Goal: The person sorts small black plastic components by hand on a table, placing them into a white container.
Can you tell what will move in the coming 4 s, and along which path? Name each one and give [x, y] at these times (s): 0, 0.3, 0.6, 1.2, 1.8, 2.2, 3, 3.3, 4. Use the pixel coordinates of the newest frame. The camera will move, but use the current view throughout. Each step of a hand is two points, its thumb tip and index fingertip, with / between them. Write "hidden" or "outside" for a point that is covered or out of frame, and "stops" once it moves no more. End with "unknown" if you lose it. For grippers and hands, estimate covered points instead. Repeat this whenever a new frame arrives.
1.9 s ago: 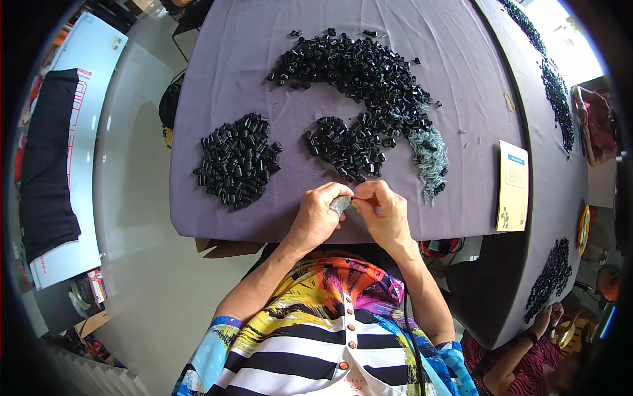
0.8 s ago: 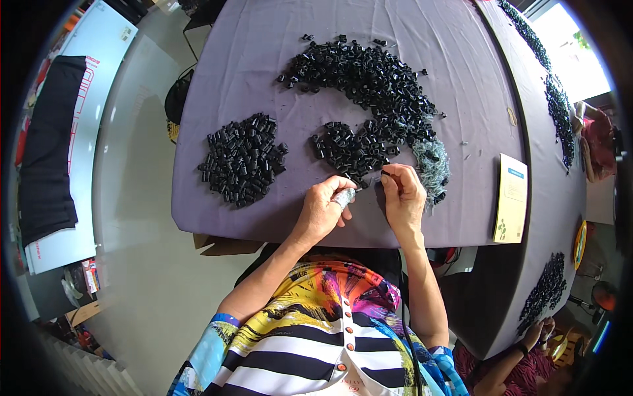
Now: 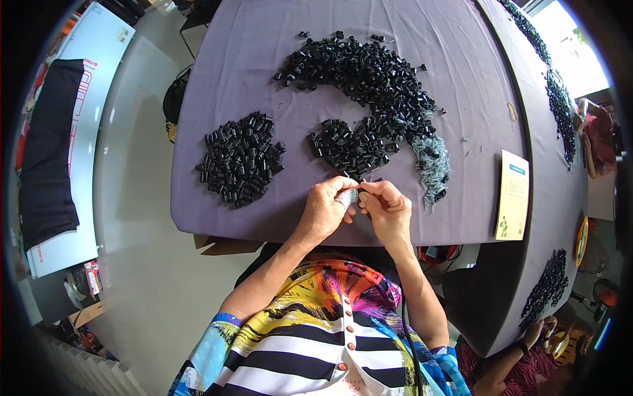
small black plastic clip piece: [357, 188] hidden hidden hidden hidden hidden [287, 180] stops
small black plastic clip piece: hidden [378, 181] [378, 181] [378, 181] [378, 181] [378, 181] [374, 188] [372, 190] [367, 196]
left hand: [349, 192]/[359, 187] [353, 193]/[360, 190] [353, 199]/[359, 197] [353, 199]/[358, 201] [354, 200]/[360, 194] [294, 182]/[296, 175] [375, 188]/[373, 182] [365, 193]/[371, 191] [359, 197]/[366, 192]
right hand: [364, 194]/[361, 187] [364, 203]/[358, 190] [365, 205]/[359, 191] [362, 205]/[361, 199] [370, 208]/[370, 202] [427, 191]/[428, 187] [413, 192]/[414, 188] [383, 196]/[381, 193] [374, 200]/[373, 196]

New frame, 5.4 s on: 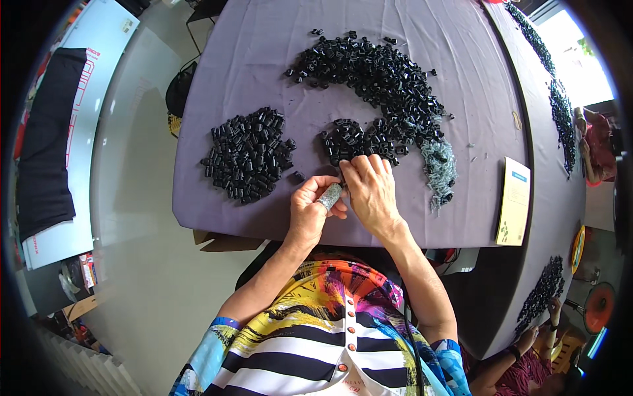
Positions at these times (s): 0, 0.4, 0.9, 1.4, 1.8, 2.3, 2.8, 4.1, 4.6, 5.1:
small black plastic clip piece: [341, 184] [353, 186] [355, 188] hidden hidden hidden hidden hidden hidden hidden
left hand: [333, 187]/[337, 179] [344, 189]/[347, 181] [349, 193]/[354, 187] [353, 196]/[356, 190] [352, 199]/[354, 198] [351, 200]/[354, 204] [343, 195]/[343, 194] [331, 178]/[334, 169] [366, 173]/[371, 167] [350, 173]/[362, 164]
right hand: [344, 184]/[346, 165] [363, 182]/[360, 173] [359, 193]/[358, 183] [364, 202]/[360, 191] [363, 206]/[358, 192] [361, 206]/[358, 196] [358, 209]/[357, 205] [430, 191]/[428, 186] [411, 202]/[410, 186] [387, 189]/[387, 181]

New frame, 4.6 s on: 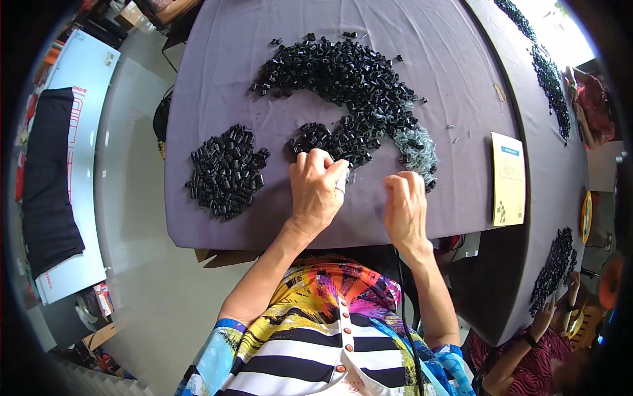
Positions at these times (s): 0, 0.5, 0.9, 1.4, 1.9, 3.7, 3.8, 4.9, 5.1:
left hand: [341, 173]/[345, 167] [326, 175]/[336, 164] [343, 167]/[350, 159] [345, 176]/[350, 169] [319, 176]/[322, 169] [333, 152]/[339, 142] [333, 151]/[340, 142] [332, 152]/[338, 148] [336, 146]/[338, 142]
right hand: [393, 195]/[389, 179] [365, 186]/[362, 178] [369, 179]/[367, 173] [373, 180]/[370, 174] [370, 188]/[367, 183] [372, 193]/[369, 189] stops

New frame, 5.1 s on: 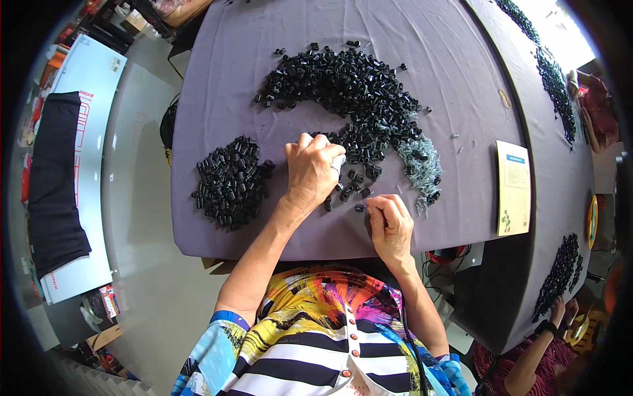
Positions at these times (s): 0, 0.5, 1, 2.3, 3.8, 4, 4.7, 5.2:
small black plastic clip piece: hidden hidden hidden [355, 215] [336, 210] [342, 208] stops
left hand: [340, 157]/[342, 153] [345, 164]/[342, 155] [341, 162]/[340, 154] [346, 219]/[355, 213] [328, 211]/[332, 205] [334, 210]/[339, 205] [335, 212]/[340, 206] [338, 213]/[344, 207]
right hand: [375, 206]/[371, 202] [373, 207]/[371, 203] [373, 206]/[371, 202] [360, 222]/[362, 215] [353, 206]/[351, 198] [355, 207]/[354, 198] [353, 208]/[353, 200] [351, 212]/[351, 204]

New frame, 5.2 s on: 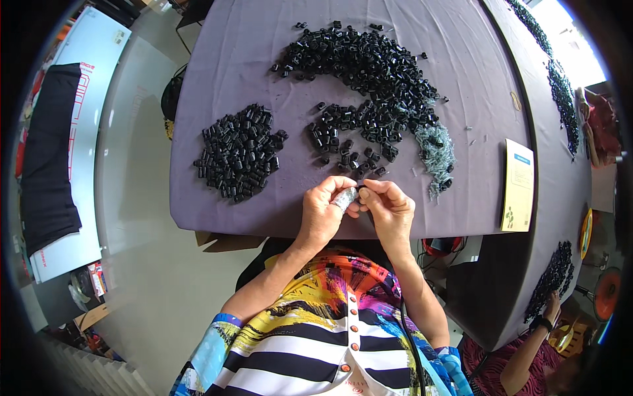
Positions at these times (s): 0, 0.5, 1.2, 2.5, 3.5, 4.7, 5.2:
small black plastic clip piece: [357, 187] [359, 190] hidden [364, 199] [288, 164] stops
left hand: [349, 192]/[355, 187] [349, 194]/[357, 184] [347, 200]/[354, 188] [352, 196]/[357, 192] [349, 137]/[355, 129] [352, 159]/[361, 147] [356, 189]/[364, 181]
right hand: [363, 191]/[363, 183] [361, 195]/[360, 189] [360, 206]/[357, 189] [367, 204]/[368, 191] [374, 150]/[373, 144] [387, 191]/[388, 187] [369, 201]/[371, 197]

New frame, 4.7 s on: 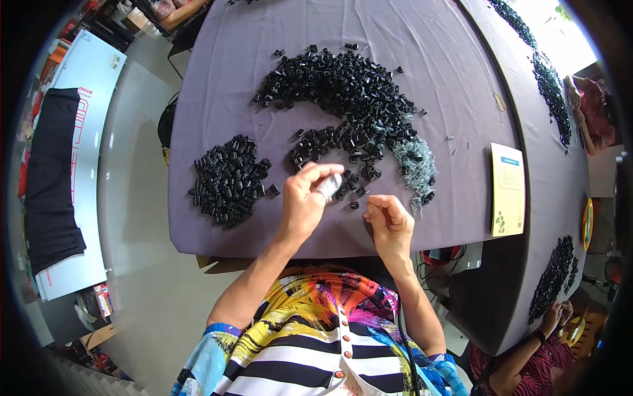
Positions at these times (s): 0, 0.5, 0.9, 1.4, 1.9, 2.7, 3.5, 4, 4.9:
small black plastic clip piece: [341, 175] hidden hidden hidden [347, 213] [339, 204] [346, 199] [348, 200] [352, 204]
small black plastic clip piece: hidden hidden hidden hidden hidden [362, 187] [359, 200] stops
left hand: [332, 181]/[339, 168] [338, 209]/[346, 201] [336, 210]/[346, 203] [341, 216]/[346, 209] [340, 212]/[345, 207] [327, 202]/[332, 195] [334, 200]/[340, 195] [338, 201]/[341, 195] [345, 206]/[349, 200]
right hand: [370, 209]/[370, 204] [352, 220]/[353, 216] [353, 221]/[354, 217] [353, 222]/[356, 219] [353, 221]/[359, 214] [364, 190]/[366, 183] [359, 202]/[355, 189] [361, 205]/[356, 195] [358, 207]/[358, 195]

